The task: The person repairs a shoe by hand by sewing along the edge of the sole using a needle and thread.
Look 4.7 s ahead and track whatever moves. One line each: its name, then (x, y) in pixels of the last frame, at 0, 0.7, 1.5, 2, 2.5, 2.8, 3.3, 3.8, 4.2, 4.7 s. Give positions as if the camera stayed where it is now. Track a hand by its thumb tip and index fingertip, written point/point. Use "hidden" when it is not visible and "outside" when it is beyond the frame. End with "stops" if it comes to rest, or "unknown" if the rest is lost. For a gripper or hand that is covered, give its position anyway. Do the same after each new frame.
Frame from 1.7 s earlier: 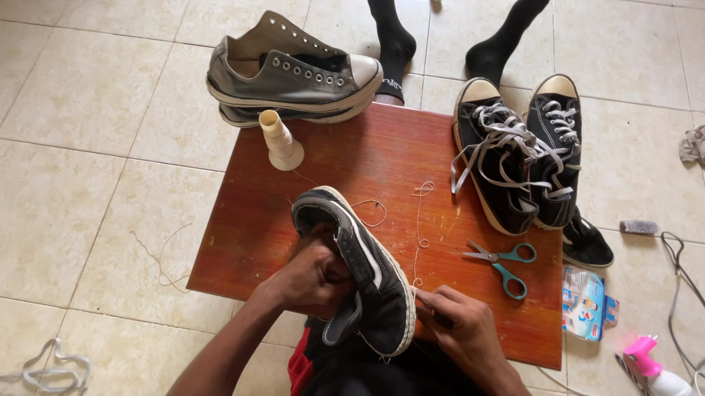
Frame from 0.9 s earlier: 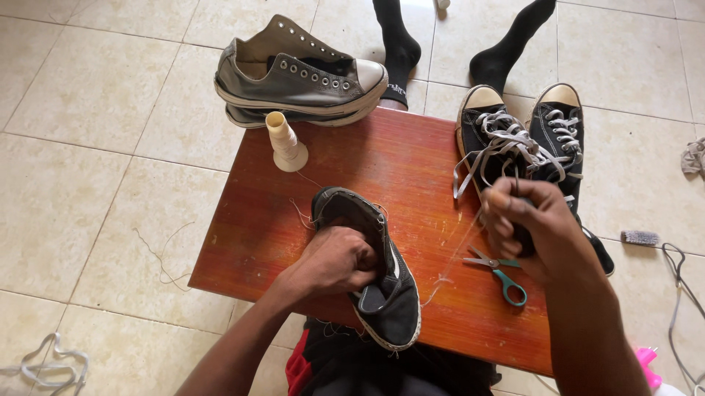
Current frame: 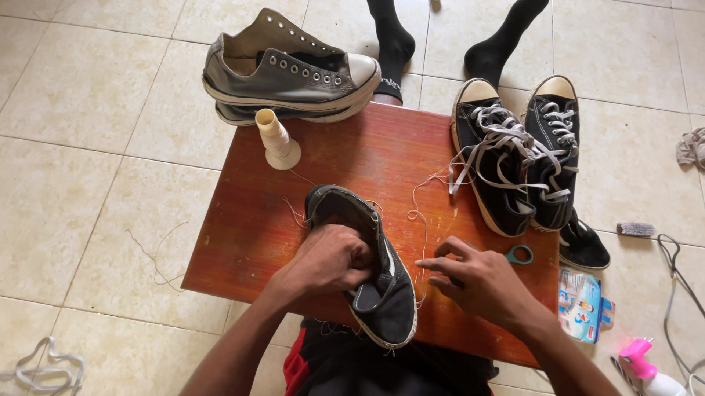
black sneaker with white side stripe: (371, 271) (372, 272) (375, 258) (373, 260) (375, 263) (373, 262) (370, 260) (375, 257) (381, 251) (383, 256)
sewing awl with dark handle: (454, 275) (489, 307) (490, 321) (490, 323) (497, 318) (490, 313) (487, 308) (497, 307) (452, 335) (458, 333)
cream sewing thread: (423, 236) (456, 296) (463, 312) (456, 310) (463, 308) (455, 300) (453, 299) (473, 291) (463, 273) (463, 273)
left hand: (364, 268)/(342, 267) (360, 268)/(343, 266) (312, 207)/(287, 194) (356, 261)/(355, 260) (362, 263)/(346, 258) (354, 266)/(344, 258) (351, 264)/(343, 256) (404, 278)/(366, 260) (408, 295)/(373, 285) (399, 299)/(399, 282)
right hand: (430, 279)/(418, 268) (455, 312)/(460, 323) (460, 315)/(459, 327) (459, 316)/(459, 330) (467, 309)/(464, 323) (459, 304)/(455, 318) (458, 299)/(455, 312) (464, 294)/(460, 291) (421, 334)/(427, 310) (436, 332)/(434, 315)

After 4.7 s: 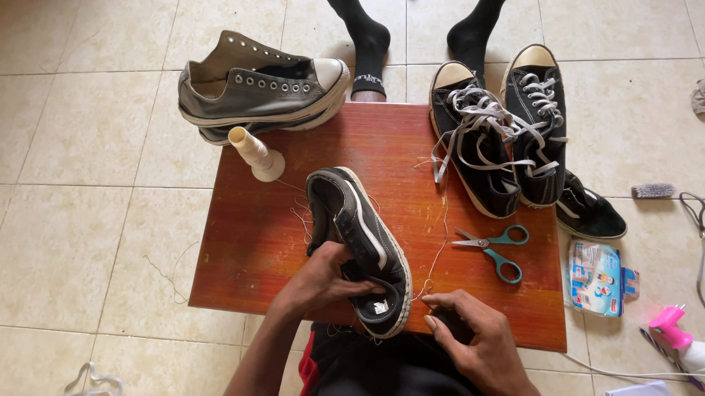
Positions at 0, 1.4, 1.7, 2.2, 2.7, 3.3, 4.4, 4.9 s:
sewing awl with dark handle: (447, 319) (448, 313) (445, 300) (437, 294) (430, 297) (442, 298) (439, 299) (436, 300)
cream sewing thread: (433, 270) (433, 270) (433, 270) (433, 270) (433, 270) (413, 247) (422, 263) (430, 262)
left hand: (384, 291)/(384, 274) (391, 291)/(384, 271) (396, 286)/(391, 269) (400, 284)/(404, 272) (400, 285)/(408, 271) (358, 231)/(362, 229) (349, 285)/(349, 280) (360, 261)/(365, 259)
right hand: (426, 320)/(422, 303) (426, 308)/(427, 305) (425, 300)/(435, 301) (417, 292)/(418, 293) (411, 296)/(422, 299) (430, 296)/(430, 294) (420, 297)/(425, 294) (420, 297)/(428, 295)

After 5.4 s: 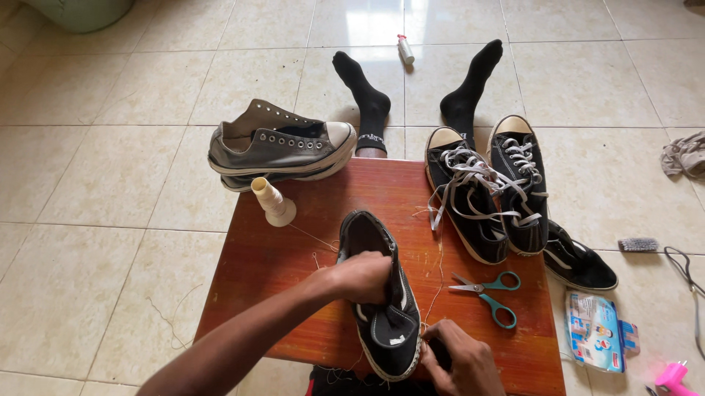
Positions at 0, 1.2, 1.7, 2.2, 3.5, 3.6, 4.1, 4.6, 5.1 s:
sewing awl with dark handle: (437, 350) (437, 345) (438, 344) (445, 341) (462, 348) (467, 348) (477, 345) (494, 347) (499, 350)
cream sewing thread: (436, 293) (436, 287) (435, 290) (434, 295) (432, 297) (432, 300) (433, 314) (443, 340) (446, 335)
left hand: (385, 298)/(384, 289) (381, 305)/(380, 303) (377, 301)/(372, 294) (376, 305)/(371, 296) (390, 297)/(374, 297) (394, 297)/(372, 294) (384, 308)/(368, 295) (390, 306)/(369, 294) (374, 308)/(356, 308)
right hand: (423, 346)/(427, 338) (419, 339)/(424, 340) (426, 343)/(429, 339) (426, 344)/(443, 344) (436, 343)/(438, 339) (435, 345)/(440, 356) (447, 339)/(447, 347) (473, 340)/(471, 345) (472, 352)/(483, 350)

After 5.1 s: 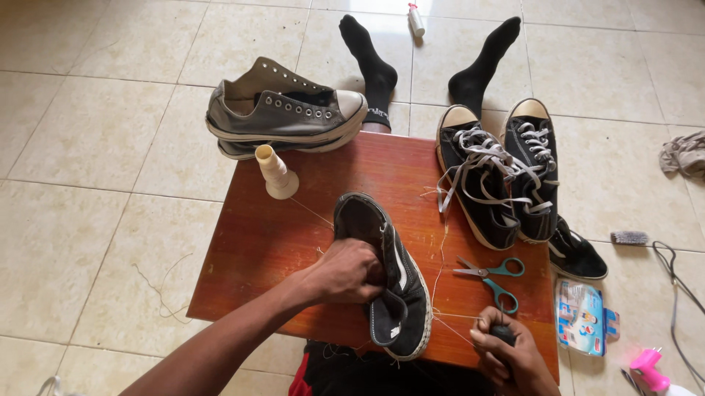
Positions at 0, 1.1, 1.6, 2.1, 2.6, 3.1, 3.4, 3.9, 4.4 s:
sewing awl with dark handle: (500, 333) (489, 326) (522, 235) (478, 196) (462, 292) (500, 322) (518, 328) (499, 338) (513, 333)
cream sewing thread: (449, 317) (454, 294) (459, 275) (445, 243) (438, 262) (448, 289) (460, 291) (466, 291) (463, 280)
left hand: (377, 287)/(359, 286) (368, 275)/(345, 268) (374, 274)/(356, 270) (385, 277)/(364, 276) (378, 274)/(361, 272) (376, 268)/(360, 268) (376, 267)/(359, 270) (356, 224)/(348, 244) (318, 220)/(316, 185)
right hand: (472, 334)/(483, 333) (457, 327)/(469, 335) (491, 229)/(498, 244) (438, 197)/(435, 158) (438, 291)/(429, 281) (476, 325)/(478, 332) (493, 325)/(502, 337) (468, 333)/(471, 342) (486, 320)/(476, 326)

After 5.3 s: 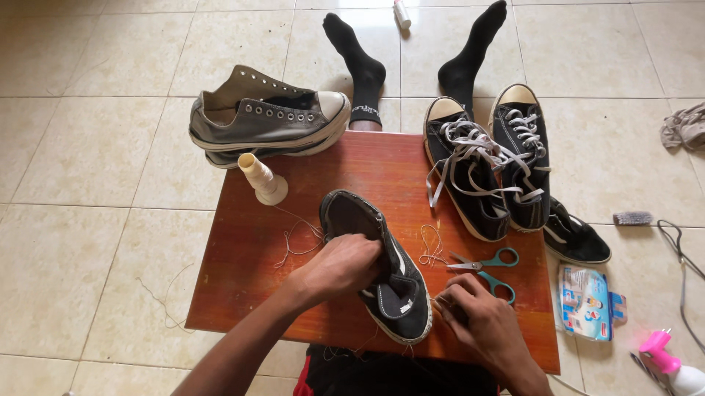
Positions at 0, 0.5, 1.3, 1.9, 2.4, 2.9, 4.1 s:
black sneaker with white side stripe: (383, 270) (370, 282) stops
sewing awl with dark handle: (458, 314) (452, 343) (459, 335) (457, 330) (453, 341) (449, 340) (450, 336)
cream sewing thread: (432, 251) (435, 279) (428, 280) (437, 272) stops
left hand: (373, 264)/(361, 267) (363, 283)/(342, 272) (345, 272)/(340, 268) (393, 311)/(372, 298) (385, 323)/(382, 290) (383, 323)/(383, 300) (385, 322)/(387, 299)
right hand: (434, 307)/(444, 304) (422, 337)/(429, 344) (429, 328)/(438, 338) (441, 329)/(429, 304) (432, 338)/(424, 323) (426, 335)/(417, 322) (430, 331)/(418, 320)

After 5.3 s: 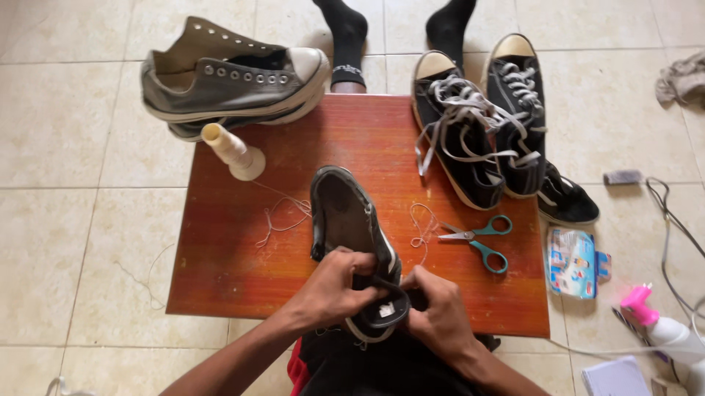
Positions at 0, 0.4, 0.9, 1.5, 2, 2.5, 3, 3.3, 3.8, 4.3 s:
black sneaker with white side stripe: (358, 253) (370, 248) (372, 248) (369, 259) stops
sewing awl with dark handle: (418, 298) (442, 285) (439, 285) (433, 298) (431, 300) (434, 299) (434, 297) (435, 295) (428, 289) (447, 293)
left hand: (389, 289)/(387, 288) (350, 221)/(346, 227) (360, 247)/(361, 218) (358, 293)/(358, 290) (380, 253)/(378, 249) (369, 263)/(363, 258) (373, 264)/(367, 257) (374, 266)/(366, 258) (368, 262)/(361, 261) (367, 265)/(359, 257)
right hand: (393, 304)/(403, 297) (424, 285)/(422, 275) (419, 284)/(417, 274) (415, 297)/(419, 293) (415, 303)/(422, 300) (415, 297)/(420, 297) (415, 295)/(422, 298) (414, 292)/(420, 295) (417, 296)/(430, 292) (419, 294)/(452, 295)

